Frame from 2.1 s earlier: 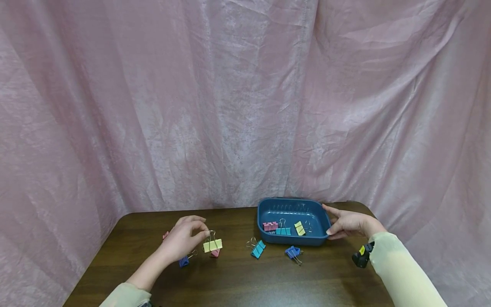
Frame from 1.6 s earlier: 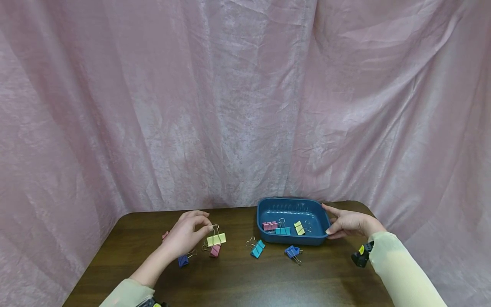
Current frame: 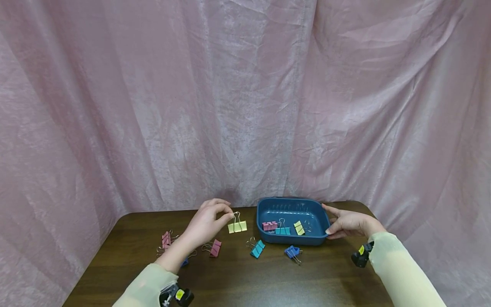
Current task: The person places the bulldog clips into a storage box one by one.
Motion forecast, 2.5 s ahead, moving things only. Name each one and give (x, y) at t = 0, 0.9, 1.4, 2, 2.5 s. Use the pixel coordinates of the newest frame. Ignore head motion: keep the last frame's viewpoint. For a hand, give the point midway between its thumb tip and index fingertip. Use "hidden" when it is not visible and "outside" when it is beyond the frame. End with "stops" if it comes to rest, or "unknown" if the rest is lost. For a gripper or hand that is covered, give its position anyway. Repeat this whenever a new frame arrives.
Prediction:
yellow bulldog clip: (237, 226) (253, 223) (262, 223) (268, 221) (273, 220)
left hand: (231, 215) (247, 212) (256, 212) (262, 210) (267, 208)

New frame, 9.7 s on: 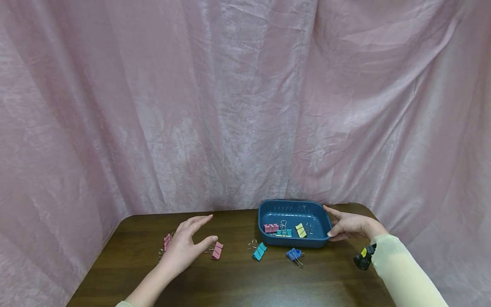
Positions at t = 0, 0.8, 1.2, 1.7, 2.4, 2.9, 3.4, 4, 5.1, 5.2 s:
blue bulldog clip: hidden (185, 260) (185, 260) (185, 260) (187, 262) (186, 263) (187, 263) (187, 261) (196, 250) (197, 249)

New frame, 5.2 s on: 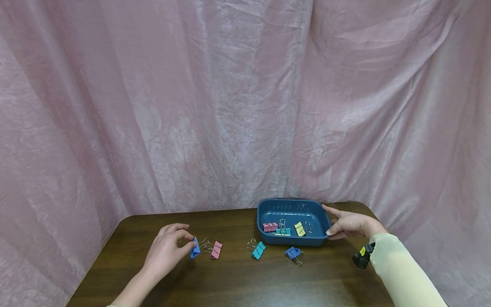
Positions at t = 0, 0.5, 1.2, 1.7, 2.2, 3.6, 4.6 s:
blue bulldog clip: (196, 249) (201, 244) (212, 236) (220, 232) (227, 228) (251, 223) (264, 214)
left hand: (194, 242) (200, 238) (210, 231) (217, 227) (225, 224) (250, 218) (262, 210)

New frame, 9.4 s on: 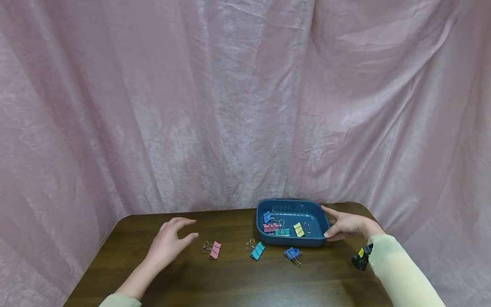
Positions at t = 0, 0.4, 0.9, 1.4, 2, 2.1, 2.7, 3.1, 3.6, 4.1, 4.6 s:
left hand: (196, 226) (191, 227) (192, 233) (193, 234) (196, 235) (196, 235) (199, 239) (200, 242) stops

